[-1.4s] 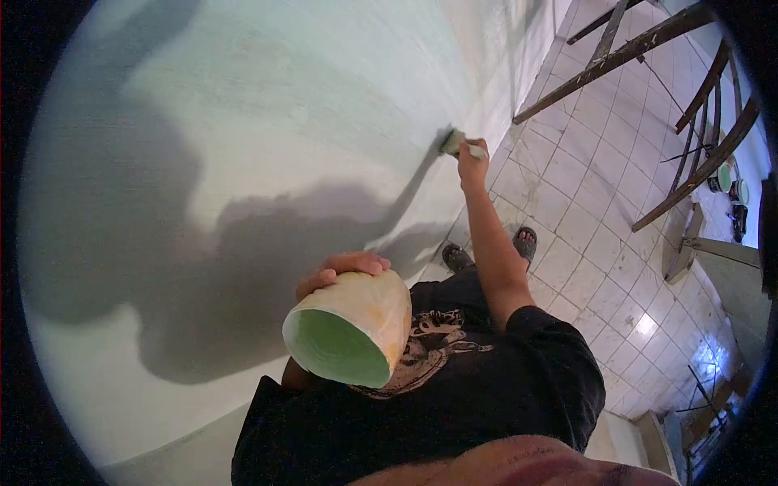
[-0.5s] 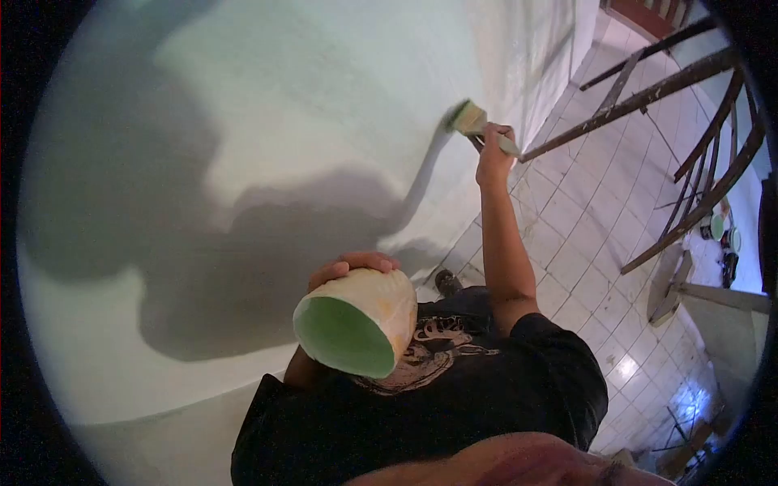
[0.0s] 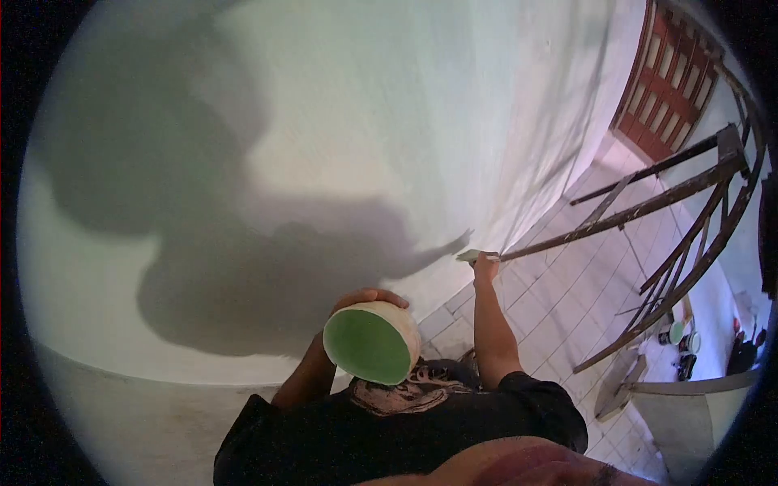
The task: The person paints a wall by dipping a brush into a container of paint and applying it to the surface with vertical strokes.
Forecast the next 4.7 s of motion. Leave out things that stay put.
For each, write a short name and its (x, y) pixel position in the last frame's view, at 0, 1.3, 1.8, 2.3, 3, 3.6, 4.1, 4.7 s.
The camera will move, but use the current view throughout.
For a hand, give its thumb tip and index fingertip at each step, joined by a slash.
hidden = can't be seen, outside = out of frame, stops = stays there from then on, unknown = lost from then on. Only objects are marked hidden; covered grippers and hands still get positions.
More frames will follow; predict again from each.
cream plastic paint container: (372, 343) (439, 352) (612, 360) (647, 295) (656, 315) (658, 346) (629, 423) (591, 465)
wide paintbrush: (478, 256) (522, 339) (596, 349) (616, 287) (616, 278) (613, 292) (612, 340) (602, 378)
left hand: (355, 332)/(372, 296) (416, 384)/(464, 325) (599, 396)/(624, 325) (645, 328)/(647, 262) (669, 335)/(641, 306) (669, 363)/(646, 340) (641, 434)/(614, 417) (607, 471)/(573, 461)
right hand: (481, 247)/(483, 249) (532, 338)/(532, 339) (610, 348)/(602, 349) (628, 284)/(621, 284) (624, 264)/(614, 271) (621, 275)/(612, 283) (624, 323)/(613, 330) (611, 361)/(598, 369)

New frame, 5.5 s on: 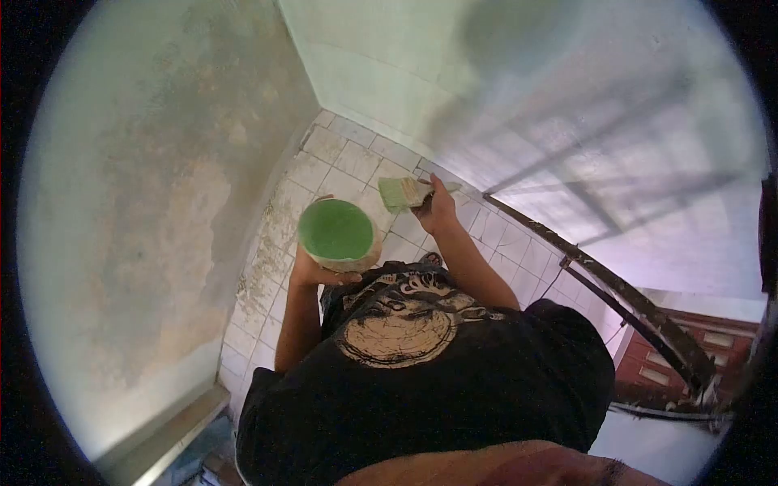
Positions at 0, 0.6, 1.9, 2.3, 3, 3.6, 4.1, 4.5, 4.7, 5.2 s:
cream plastic paint container: (339, 236) (437, 255) (501, 227) (484, 216) (358, 96) (304, 53) (306, 70) hidden hidden hidden
wide paintbrush: (413, 192) (433, 187) (473, 176) (467, 177) (446, 126) (442, 82) (458, 53) (435, 103) (431, 118) (450, 116)
left hand: (356, 280)/(330, 200) (461, 293)/(416, 215) (507, 269)/(493, 187) (487, 261)/(481, 178) (349, 120)/(374, 75) (287, 80)/(322, 39) (287, 83)/(319, 55) unknown
right hand: (435, 176)/(420, 179) (448, 166)/(435, 173) (490, 163)/(477, 166) (484, 167)/(472, 168) (453, 129)/(453, 128) (437, 86)/(445, 89) (456, 59)/(463, 61) (439, 106)/(443, 105) (435, 120)/(440, 118) (466, 122)/(466, 118)

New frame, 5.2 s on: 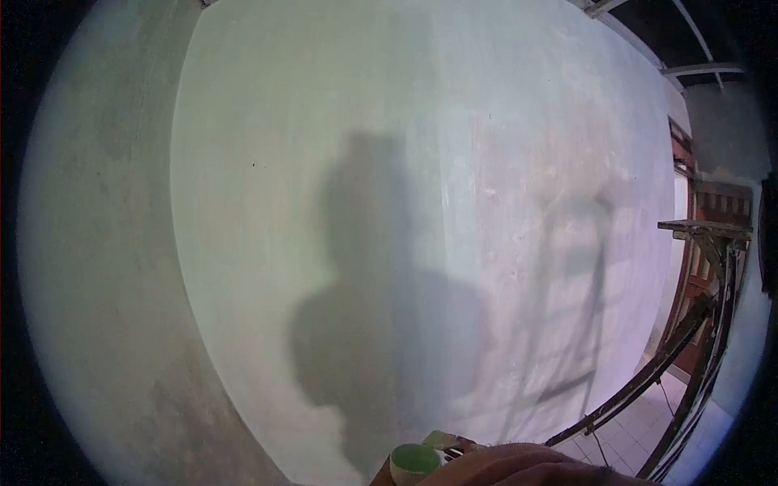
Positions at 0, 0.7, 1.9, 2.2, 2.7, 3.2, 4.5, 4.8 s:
cream plastic paint container: hidden (532, 463) (495, 471) (497, 463) (493, 457) (449, 456) (438, 465) (441, 468)
wide paintbrush: (450, 441) (492, 438) (496, 448) (500, 449) (523, 440) (513, 418) (449, 457) (458, 453)
right hand: (464, 436)/(459, 435) (504, 433)/(494, 436) (509, 439)/(501, 441) (515, 442)/(507, 443) (536, 439)/(532, 437) (534, 422)/(524, 413) (450, 463)/(440, 456) (463, 459)/(451, 450)

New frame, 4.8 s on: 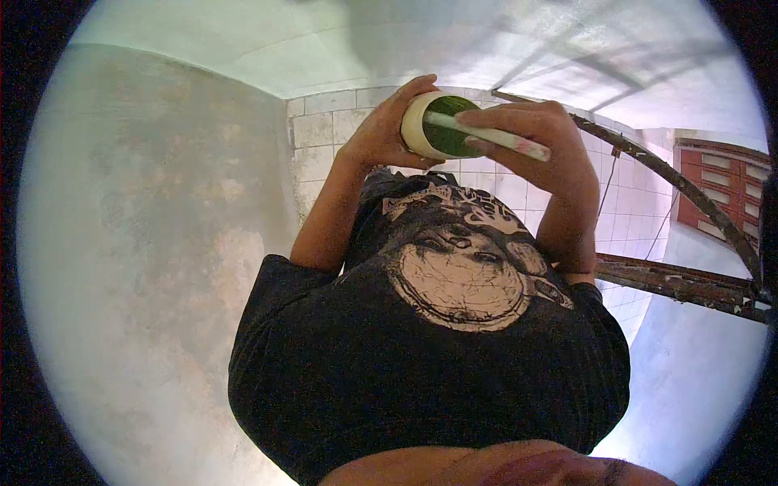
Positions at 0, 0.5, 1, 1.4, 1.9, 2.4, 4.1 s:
cream plastic paint container: (439, 126) (436, 135) (433, 144) (431, 146) (437, 121) (465, 101) (468, 99)
wide paintbrush: (477, 131) (473, 153) (462, 171) (463, 175) (494, 156) (540, 109) (540, 105)
right hand: (481, 147)/(465, 120) (474, 164)/(458, 139) (468, 184)/(453, 155) (466, 197)/(452, 162) (499, 173)/(484, 149) (553, 131)/(559, 120) (559, 134)/(570, 123)

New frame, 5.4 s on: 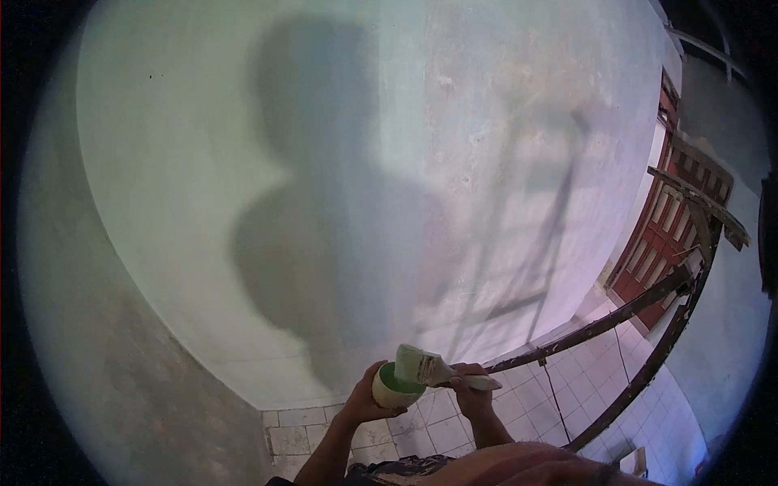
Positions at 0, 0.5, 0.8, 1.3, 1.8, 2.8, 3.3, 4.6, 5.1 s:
cream plastic paint container: (397, 386) (393, 386) (386, 390) (365, 384) (352, 372) (374, 292) (374, 290) hidden (375, 309)
wide paintbrush: (442, 373) (441, 371) (429, 376) (406, 370) (396, 361) (471, 11) (459, 41) hidden (458, 129)
left hand: (406, 411)/(386, 362) (399, 412)/(375, 362) (397, 416)/(373, 365) (372, 410)/(354, 360) (360, 394)/(344, 353) (387, 317)/(366, 280) (389, 312)/(366, 278) unknown
right hand: (455, 380)/(458, 375) (448, 382)/(462, 374) (439, 385)/(450, 377) (418, 381)/(424, 372) (403, 368)/(408, 368) (470, 13)/(479, 15) (459, 37)/(465, 45) unknown

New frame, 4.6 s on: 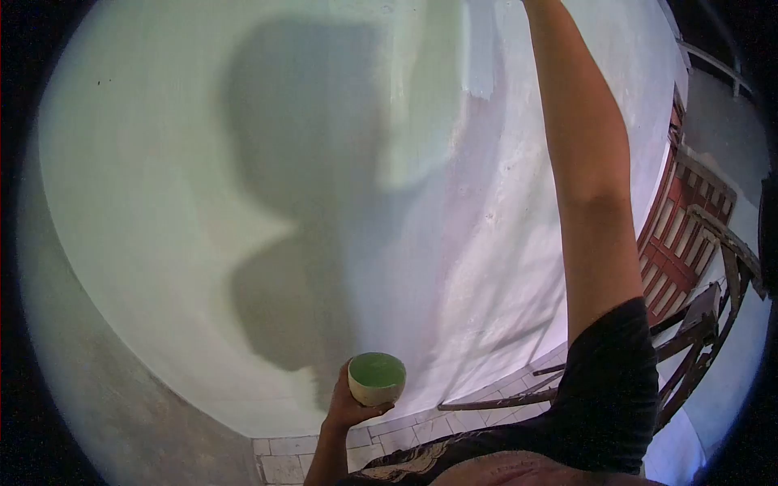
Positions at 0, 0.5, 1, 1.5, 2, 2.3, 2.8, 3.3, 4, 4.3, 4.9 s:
cream plastic paint container: hidden (380, 382) (378, 386) (377, 390) (380, 390) (381, 392) (363, 396) (355, 403) (376, 402) (384, 405) (374, 412)
wide paintbrush: hidden (496, 161) (486, 197) (477, 225) (484, 145) (507, 177) (493, 25) (487, 119) (467, 243) (460, 273) (519, 213)

